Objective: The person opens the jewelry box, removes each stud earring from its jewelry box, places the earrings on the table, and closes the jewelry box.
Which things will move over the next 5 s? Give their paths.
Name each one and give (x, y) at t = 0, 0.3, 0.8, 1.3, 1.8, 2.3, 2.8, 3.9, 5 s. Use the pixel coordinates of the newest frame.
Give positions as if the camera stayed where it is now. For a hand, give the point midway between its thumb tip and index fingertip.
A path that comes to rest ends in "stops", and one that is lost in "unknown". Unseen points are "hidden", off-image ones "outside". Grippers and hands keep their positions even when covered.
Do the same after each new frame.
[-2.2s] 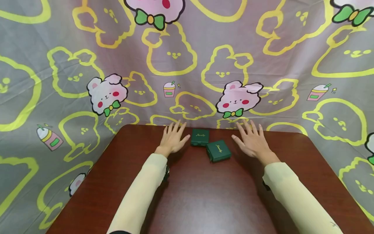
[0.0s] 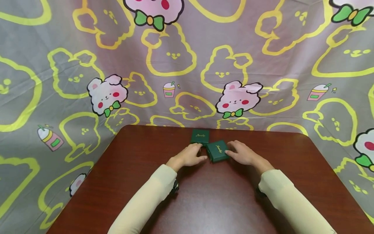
green jewelry box lid with gold lettering: (218, 150) (218, 150) (218, 149) (218, 149) (218, 150) (217, 150) (216, 152) (216, 158) (215, 164)
green jewelry box base with black lining: (218, 153) (217, 154) (217, 153) (217, 153) (217, 154) (217, 154) (216, 156) (216, 162) (215, 168)
left hand: (205, 152) (208, 157) (210, 156) (211, 156) (211, 156) (211, 156) (209, 157) (209, 163) (208, 167)
right hand: (226, 148) (224, 147) (224, 147) (223, 148) (223, 150) (223, 150) (221, 153) (222, 158) (221, 162)

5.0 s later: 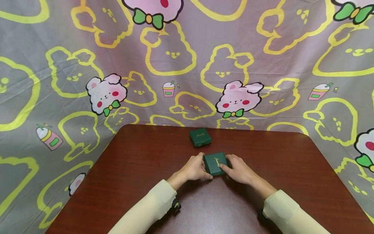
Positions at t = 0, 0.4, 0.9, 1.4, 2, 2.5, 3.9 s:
right hand: (222, 161) (222, 161) (224, 162) (225, 161) (223, 157) (221, 158) (215, 166)

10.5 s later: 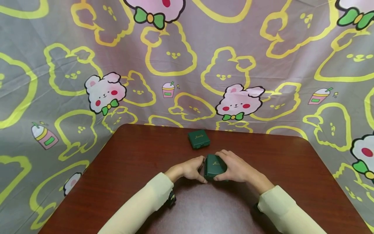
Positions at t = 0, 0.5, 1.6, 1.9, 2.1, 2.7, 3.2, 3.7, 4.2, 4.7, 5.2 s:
green jewelry box lid with gold lettering: (216, 164) (219, 164) (226, 164) (229, 164) (229, 164) (232, 164) (234, 165) (236, 165) (240, 165) (243, 165) (246, 165)
right hand: (214, 167) (216, 166) (224, 166) (227, 166) (228, 166) (230, 166) (232, 167) (234, 167) (238, 166) (241, 166) (245, 167)

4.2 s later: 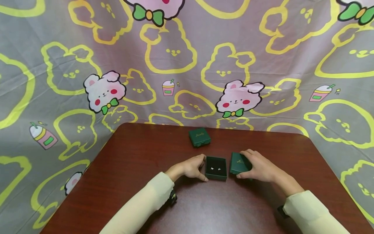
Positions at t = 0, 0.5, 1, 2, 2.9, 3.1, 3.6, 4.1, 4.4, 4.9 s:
green jewelry box lid with gold lettering: (240, 162) (243, 163) (246, 163) (250, 160) (249, 161) (250, 160) (250, 160) (255, 161) stops
right hand: (238, 164) (242, 164) (245, 165) (248, 163) (249, 163) (249, 163) (248, 163) (249, 161) (249, 159) (246, 158)

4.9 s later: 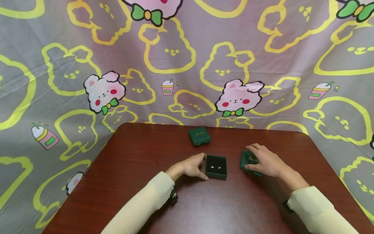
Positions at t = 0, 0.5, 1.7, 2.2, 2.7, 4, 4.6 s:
right hand: (245, 157) (238, 159) (227, 164) (224, 166) (221, 168) (219, 171) (218, 172)

